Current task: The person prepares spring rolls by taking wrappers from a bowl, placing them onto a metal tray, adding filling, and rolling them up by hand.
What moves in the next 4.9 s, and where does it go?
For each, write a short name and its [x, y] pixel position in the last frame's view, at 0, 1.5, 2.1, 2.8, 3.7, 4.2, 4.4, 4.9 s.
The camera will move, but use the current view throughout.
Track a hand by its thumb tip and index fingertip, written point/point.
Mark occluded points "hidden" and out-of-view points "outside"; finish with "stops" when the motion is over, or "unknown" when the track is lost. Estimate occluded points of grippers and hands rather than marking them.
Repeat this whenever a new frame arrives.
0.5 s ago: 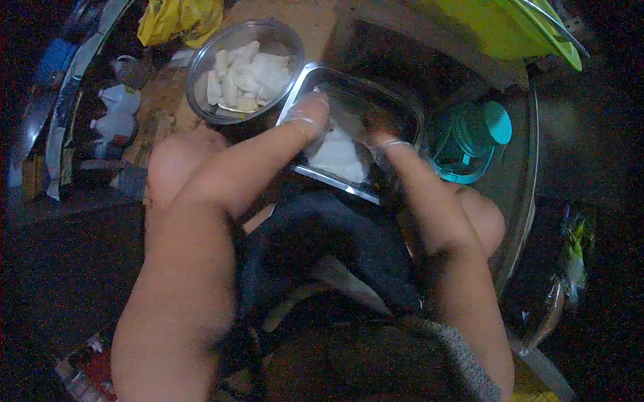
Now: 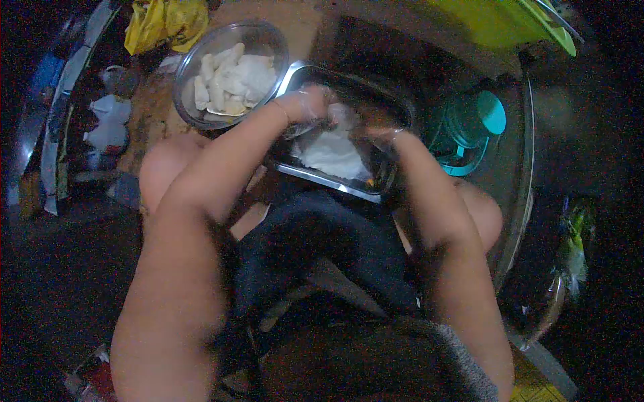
handful of orange shredded filling: hidden hidden hidden outside hidden [358, 90] [342, 127] [346, 139]
left hand: [335, 122]/[330, 108] [261, 105]/[263, 71] [291, 117]/[299, 84] [295, 127]/[307, 90] [301, 135]/[302, 110] [285, 123]/[285, 101] [288, 128]/[290, 105] [323, 133]/[324, 126]
right hand: [350, 136]/[349, 105] [515, 9]/[512, 8] outside [494, 5]/outside unknown

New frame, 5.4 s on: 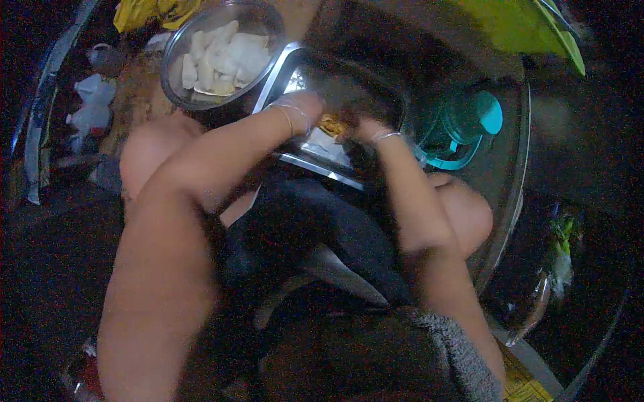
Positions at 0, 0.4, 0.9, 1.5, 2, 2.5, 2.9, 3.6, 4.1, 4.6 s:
left hand: [313, 117]/[314, 112] [318, 121]/[320, 112] [317, 123]/[316, 120] [329, 122]/[329, 115] [331, 94]/[332, 92] [327, 102]/[331, 100] [326, 96]/[326, 94] [295, 99]/[297, 86] [319, 115]/[323, 106] [319, 117]/[323, 109]
right hand: [341, 139]/[345, 107] [349, 132]/[353, 112] [361, 135]/[364, 112] [370, 115]/[375, 96] outside outside unknown

